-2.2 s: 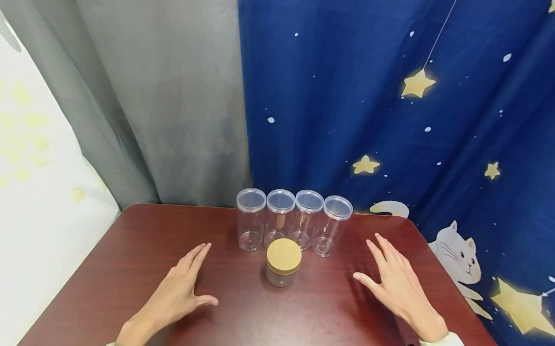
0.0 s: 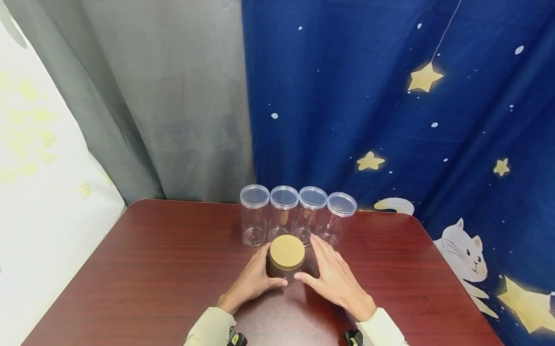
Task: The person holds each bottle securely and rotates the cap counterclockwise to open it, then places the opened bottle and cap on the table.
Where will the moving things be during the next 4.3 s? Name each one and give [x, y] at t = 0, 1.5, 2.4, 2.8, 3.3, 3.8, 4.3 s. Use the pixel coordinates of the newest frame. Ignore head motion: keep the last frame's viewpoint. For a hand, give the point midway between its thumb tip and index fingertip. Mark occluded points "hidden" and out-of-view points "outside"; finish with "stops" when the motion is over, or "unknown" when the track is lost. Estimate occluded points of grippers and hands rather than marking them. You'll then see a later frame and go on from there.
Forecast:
gold screw lid: [287, 251] [291, 244] stops
short clear plastic jar: [284, 267] [288, 260] stops
left hand: [274, 263] [283, 253] stops
right hand: [298, 256] [288, 246] [288, 244] [288, 243] [288, 243] stops

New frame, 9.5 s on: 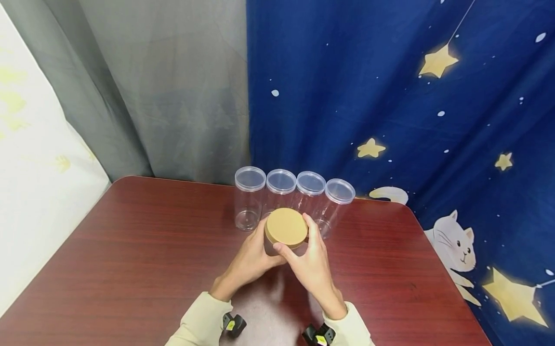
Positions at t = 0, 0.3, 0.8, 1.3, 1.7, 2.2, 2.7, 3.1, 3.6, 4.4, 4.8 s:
gold screw lid: [286, 226] [286, 227] [286, 229] [287, 231] [288, 233] [287, 237] [288, 240] [289, 239] [289, 229] stops
left hand: [278, 235] [279, 236] [280, 238] [281, 241] [282, 243] [281, 245] [281, 247] [282, 247] [281, 237] stops

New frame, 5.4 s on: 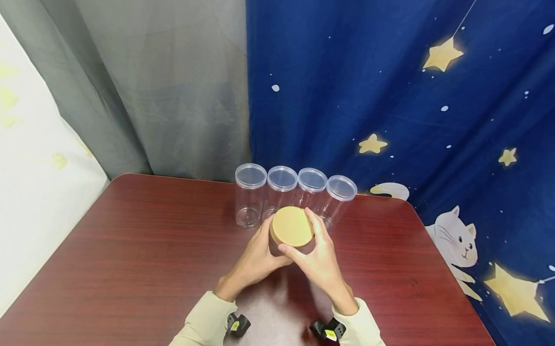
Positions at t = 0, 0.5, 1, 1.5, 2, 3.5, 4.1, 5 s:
gold screw lid: [292, 227] [293, 229] [294, 233] [296, 236] [296, 241] [295, 233] [296, 236] [297, 242]
short clear plastic jar: [290, 243] [289, 245] [291, 247] [292, 251] [291, 254] [291, 248] [291, 249] [291, 253]
left hand: [284, 235] [286, 237] [288, 241] [290, 245] [291, 249] [286, 242] [287, 244] [289, 249]
right hand: [288, 228] [289, 229] [291, 233] [293, 236] [294, 242] [289, 237] [288, 240] [290, 245]

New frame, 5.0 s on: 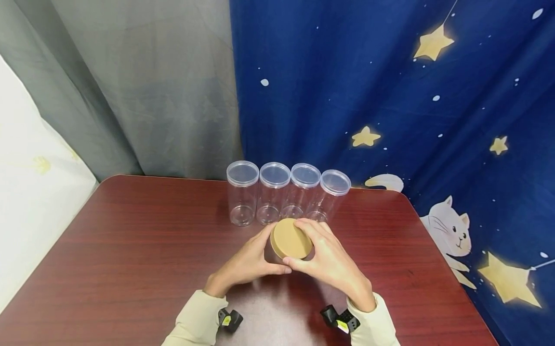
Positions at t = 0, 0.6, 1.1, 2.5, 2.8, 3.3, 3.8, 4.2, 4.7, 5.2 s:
gold screw lid: [291, 239] [290, 237] [294, 236] [321, 239] [328, 242] [333, 243] [338, 244] [345, 245] [349, 248] [348, 250]
short clear plastic jar: [285, 251] [283, 247] [270, 242] [203, 228] [186, 224] [179, 226] stops
left hand: [284, 247] [280, 245] [267, 243] [199, 227] [181, 225] [174, 227] stops
right hand: [284, 243] [284, 239] [287, 234] [313, 238] [320, 241] [327, 244] [333, 246] [342, 244] [349, 249] [346, 253]

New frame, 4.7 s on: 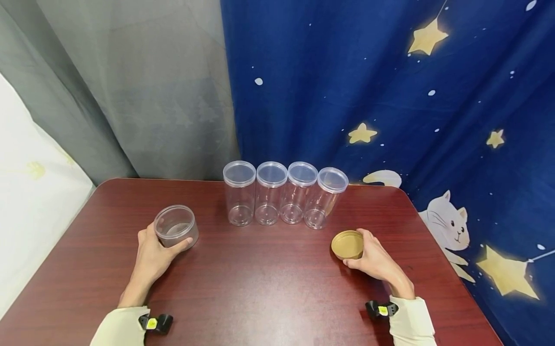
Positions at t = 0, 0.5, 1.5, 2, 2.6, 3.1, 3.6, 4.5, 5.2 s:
tall clear jar with clear lid: [239, 193] [239, 193] [239, 193] [239, 193] [239, 193] [240, 194] [240, 194] [235, 208] [232, 212]
left hand: [170, 230] [171, 230] [170, 211] [209, 199] [230, 200] [231, 195] [232, 194] [228, 207] [225, 212]

